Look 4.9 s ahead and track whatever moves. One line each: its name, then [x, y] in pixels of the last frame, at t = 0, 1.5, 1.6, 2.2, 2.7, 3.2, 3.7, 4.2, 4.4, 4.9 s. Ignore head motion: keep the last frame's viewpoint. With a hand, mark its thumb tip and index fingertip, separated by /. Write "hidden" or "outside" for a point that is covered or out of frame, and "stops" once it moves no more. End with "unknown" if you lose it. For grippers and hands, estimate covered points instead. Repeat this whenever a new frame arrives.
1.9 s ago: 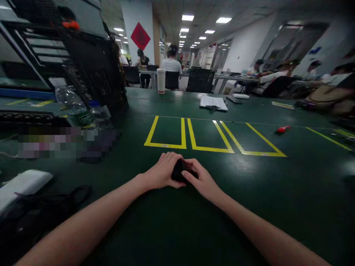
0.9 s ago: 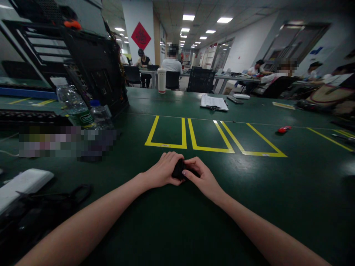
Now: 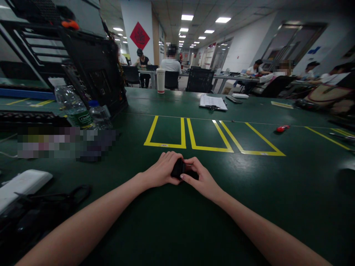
black computer mouse: [179, 169] [180, 169] [179, 169] [179, 170] [178, 187] [175, 198] stops
left hand: [181, 181]/[185, 162] [182, 181]/[185, 163] [182, 180]/[185, 162] [182, 181]/[185, 161] [183, 203]/[185, 175] [183, 212]/[183, 185] [182, 217]/[182, 188] stops
right hand: [184, 176]/[182, 166] [185, 172]/[183, 162] [185, 173]/[183, 163] [186, 176]/[185, 166] [182, 193]/[182, 182] [183, 197]/[177, 192] [180, 212]/[180, 198] [182, 206]/[182, 193] [181, 221]/[182, 199] [181, 213]/[181, 198]

